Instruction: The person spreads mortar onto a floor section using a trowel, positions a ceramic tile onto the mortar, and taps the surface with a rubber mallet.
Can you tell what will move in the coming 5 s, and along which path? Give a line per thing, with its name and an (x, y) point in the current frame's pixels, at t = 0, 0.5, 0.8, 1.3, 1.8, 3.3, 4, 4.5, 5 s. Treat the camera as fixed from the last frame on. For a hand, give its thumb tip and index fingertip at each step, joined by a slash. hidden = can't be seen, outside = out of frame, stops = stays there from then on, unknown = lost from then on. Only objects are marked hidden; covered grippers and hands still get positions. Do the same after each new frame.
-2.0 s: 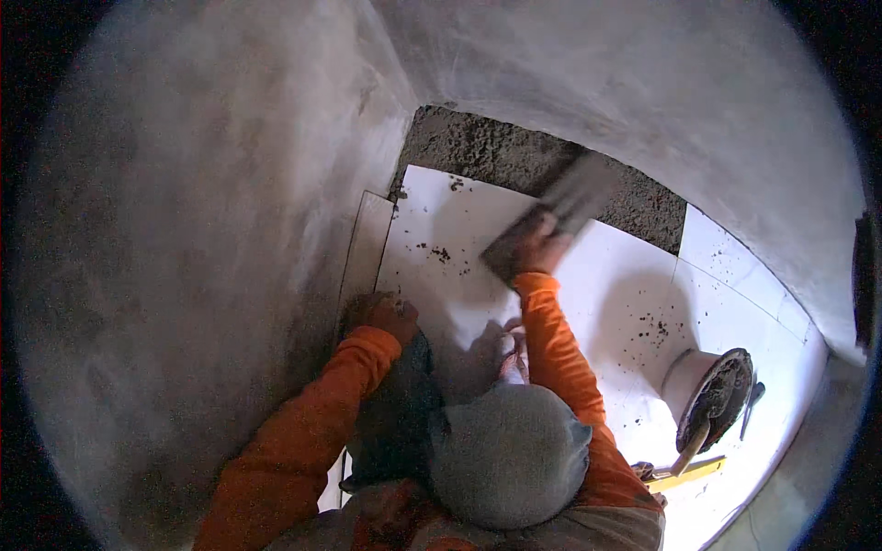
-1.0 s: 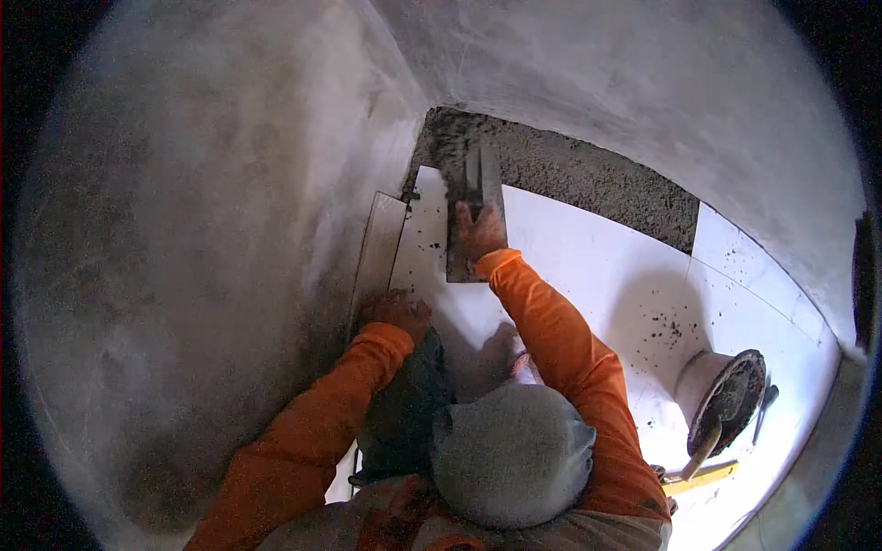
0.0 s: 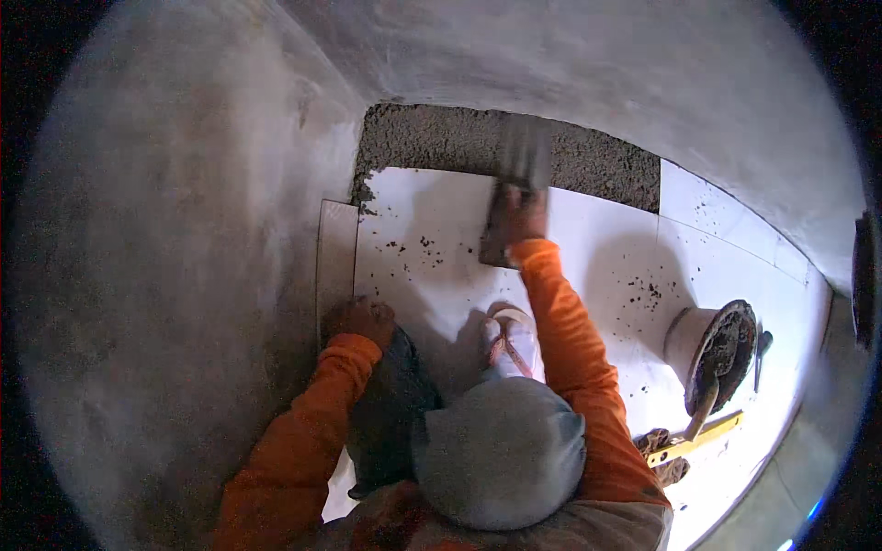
long rectangular float trowel: (517, 193) (465, 206) (442, 200) (455, 145) (442, 172) (463, 189) (434, 181) (438, 171) (444, 140)
right hand: (510, 191)/(526, 190) (477, 217)/(484, 203) (455, 210)/(461, 186) (457, 171)/(472, 155) (455, 185)/(466, 164) (454, 198)/(471, 198) (430, 182)/(450, 171) (435, 172)/(465, 166) (445, 152)/(464, 135)

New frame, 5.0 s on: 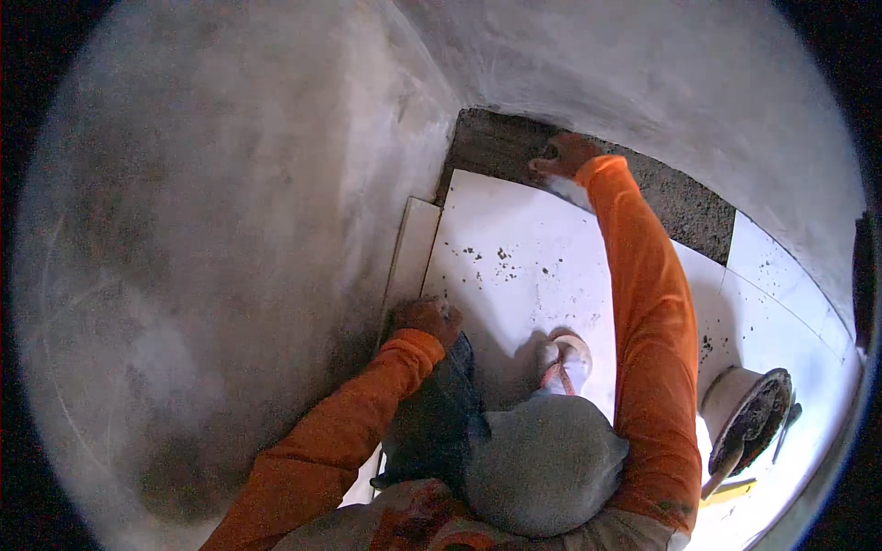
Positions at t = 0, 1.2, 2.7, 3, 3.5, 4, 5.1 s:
long rectangular float trowel: (535, 156) (559, 139) (512, 213) (618, 234) (650, 248) (652, 266) (696, 308)
left hand: (458, 313)/(445, 312) (462, 313)/(447, 306) (443, 312)/(432, 309) (434, 308)/(419, 300) (444, 306)/(430, 299) (552, 237)/(537, 198) (698, 278)/(716, 250)
right hand: (535, 169)/(555, 154) (569, 157)/(590, 138) (521, 226)/(538, 217) (614, 238)/(623, 241) (660, 259)/(662, 253) (664, 289)/(675, 280) (714, 326)/(708, 331)

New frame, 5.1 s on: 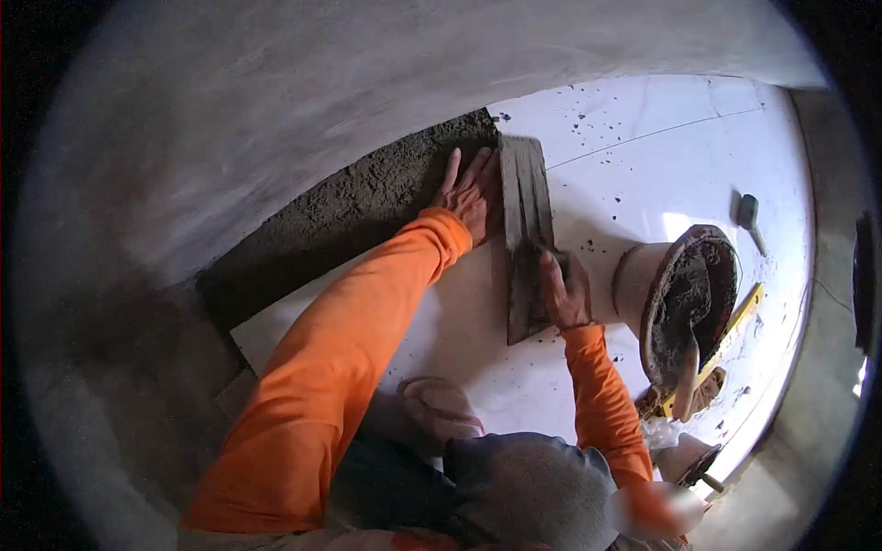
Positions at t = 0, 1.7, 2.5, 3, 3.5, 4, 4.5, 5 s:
long rectangular float trowel: (531, 237) (584, 273) stops
narrow white ceramic tile: (237, 399) (237, 399) (237, 399) (237, 399) (237, 399) (237, 399) (292, 513) (309, 511)
right hand: (551, 259)/(558, 255) (488, 166)/(494, 147) (499, 179)/(515, 164) (490, 222)/(496, 212) (663, 302)/(679, 284) (540, 227)/(545, 210) (509, 348)/(506, 330) (522, 339)/(522, 323)

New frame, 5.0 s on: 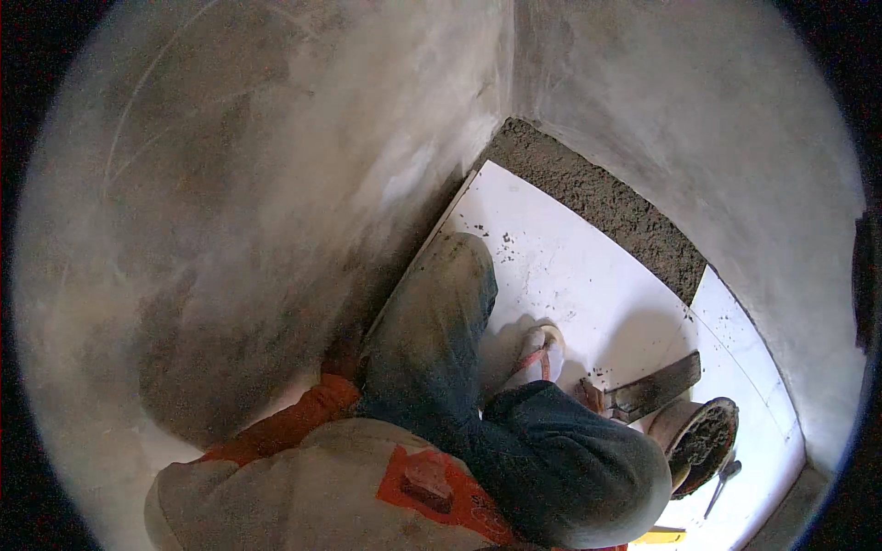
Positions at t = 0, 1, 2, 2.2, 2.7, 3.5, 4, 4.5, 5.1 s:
narrow white ceramic tile: (390, 296) (582, 273) (629, 233) (625, 225) (621, 226) (605, 225) (607, 231) (607, 225) (612, 233)
left hand: (362, 364)/(359, 340) (427, 366)/(441, 337) (570, 209)/(599, 220) (569, 198)/(593, 207) (561, 210)/(586, 203) (490, 149)/(473, 141) (480, 146)/(470, 134) (484, 142)/(475, 132) (496, 149)/(490, 137)
right hand: (607, 381)/(618, 371) (638, 313)/(597, 273) (646, 262)/(639, 255) (645, 251)/(637, 246) (648, 272)/(637, 271) (678, 293)/(689, 297) (685, 303)/(688, 298) (689, 300)/(691, 292) (687, 304)/(693, 302)

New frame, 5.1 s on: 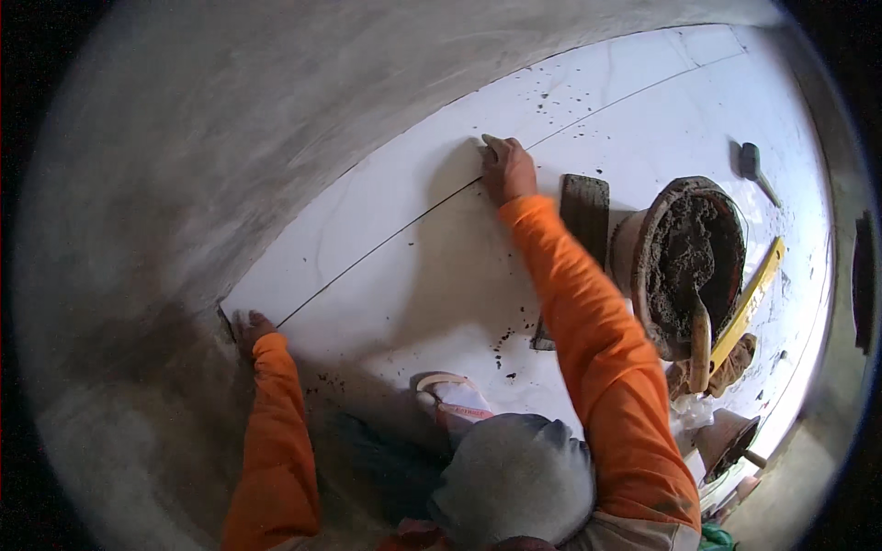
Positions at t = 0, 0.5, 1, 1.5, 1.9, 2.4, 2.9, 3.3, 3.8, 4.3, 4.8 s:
narrow white ceramic tile: (365, 211) (353, 214) (356, 210) (334, 224) stops
rubber mallet: (757, 171) (757, 171) (757, 171) (757, 171) (757, 171) (757, 171) (757, 171) (756, 173) (715, 196) (737, 179) (751, 50)
left hand: (248, 311)/(238, 308) (310, 249)/(279, 232) (311, 267)/(283, 246) (334, 337)/(305, 315) (330, 399)/(323, 385) (331, 403)/(326, 390) (354, 400)/(346, 389) (395, 353)/(382, 345) (395, 364)/(381, 351) (308, 325)/(281, 315) (323, 284)/(295, 262)
right hand: (488, 155)/(492, 141) (414, 168)/(453, 131) (473, 172)/(498, 146) (476, 277)/(474, 269) (663, 309)/(676, 288) (568, 489)/(553, 477) (732, 237)/(745, 228) (735, 160)/(759, 159) (720, 212)/(723, 198) (753, 243)/(751, 249) (725, 184)/(708, 177)

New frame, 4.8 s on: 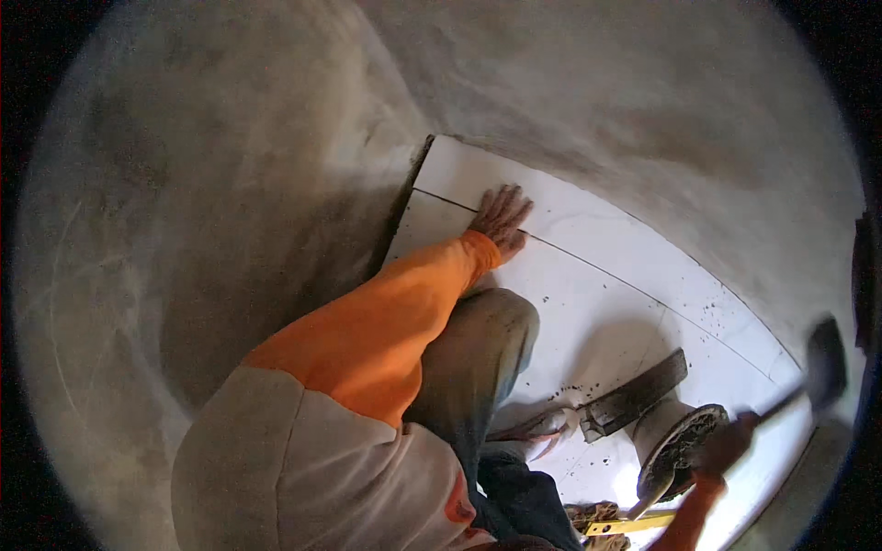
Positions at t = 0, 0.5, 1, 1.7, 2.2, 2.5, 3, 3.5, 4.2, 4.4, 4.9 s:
rubber mallet: (802, 386) (592, 255) (590, 252) (588, 254) (611, 247) (629, 255) (664, 272) (651, 275) (578, 256) (578, 229) (599, 238)
left hand: (527, 235)/(530, 201) (513, 242)/(523, 209) (511, 235)/(522, 212) (507, 231)/(522, 211) (506, 226)/(518, 206) (507, 206)/(519, 179) (499, 208)/(517, 178) (507, 212)/(525, 181) (513, 217)/(527, 183) stops
right hand: (743, 421)/(738, 414) (563, 286)/(565, 304) (572, 288)/(568, 304) (571, 286)/(567, 303) (584, 285)/(580, 295) (596, 289)/(584, 301) (624, 291)/(611, 299) (613, 296)/(605, 306) (554, 276)/(552, 289) (551, 282)/(552, 292) (569, 285)/(567, 300)

